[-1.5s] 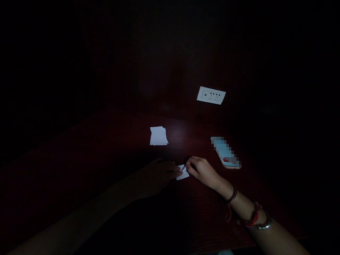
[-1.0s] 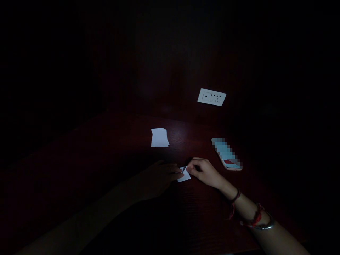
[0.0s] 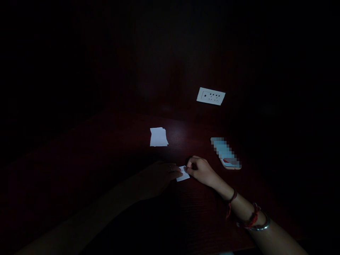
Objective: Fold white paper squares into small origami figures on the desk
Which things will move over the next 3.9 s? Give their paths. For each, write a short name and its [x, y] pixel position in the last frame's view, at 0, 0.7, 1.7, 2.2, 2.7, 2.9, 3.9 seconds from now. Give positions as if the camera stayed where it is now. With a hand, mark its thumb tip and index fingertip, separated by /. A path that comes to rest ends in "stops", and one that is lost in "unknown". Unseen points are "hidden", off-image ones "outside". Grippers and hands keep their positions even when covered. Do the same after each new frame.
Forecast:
right hand: [187, 168]/[188, 171] [188, 167]/[186, 169] [191, 174]/[184, 174] [191, 173]/[183, 171] [191, 176]/[183, 173] stops

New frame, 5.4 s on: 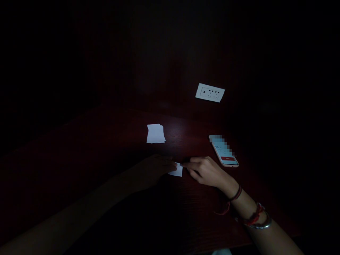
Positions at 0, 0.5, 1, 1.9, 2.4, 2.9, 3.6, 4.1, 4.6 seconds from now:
right hand: [191, 170]/[185, 168] [189, 171]/[182, 171] [191, 170]/[182, 168] [191, 174]/[182, 172] [191, 173]/[182, 171] [193, 172]/[187, 173] [185, 166]/[182, 159] [186, 165]/[185, 163] [186, 165]/[183, 165]

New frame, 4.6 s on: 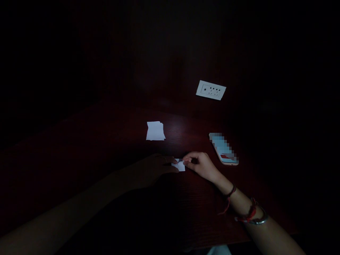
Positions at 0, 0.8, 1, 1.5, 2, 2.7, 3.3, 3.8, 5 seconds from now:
left hand: [162, 172]/[179, 171] [163, 174]/[181, 172] [166, 175]/[183, 172] [168, 175]/[183, 171] [167, 175]/[182, 171] [162, 172]/[179, 167] [166, 172]/[179, 167] stops
right hand: [185, 163]/[182, 163] [187, 168]/[183, 170] [188, 169]/[182, 172] [192, 171]/[182, 175] [192, 168]/[181, 170] [194, 170]/[181, 174] [183, 166]/[180, 166] [185, 168]/[181, 168] [187, 167]/[180, 165]

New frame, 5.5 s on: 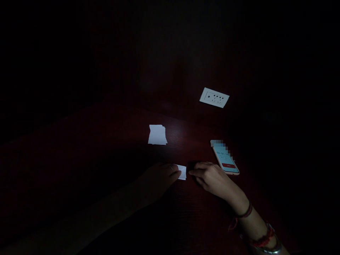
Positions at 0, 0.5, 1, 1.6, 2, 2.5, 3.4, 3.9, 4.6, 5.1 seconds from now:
left hand: [172, 180]/[183, 175] [174, 181]/[184, 175] [174, 179]/[184, 176] [169, 179]/[183, 174] [166, 180]/[184, 177] [161, 182]/[183, 183] [166, 182]/[182, 182] [165, 182]/[184, 179] stops
right hand: [197, 176]/[188, 174] [195, 178]/[182, 174] [195, 179]/[183, 174] [198, 172]/[190, 167] [195, 177]/[186, 174] [194, 176]/[186, 173] [194, 170]/[192, 173] [192, 179]/[186, 174] [191, 174]/[187, 174] [192, 182]/[185, 177]

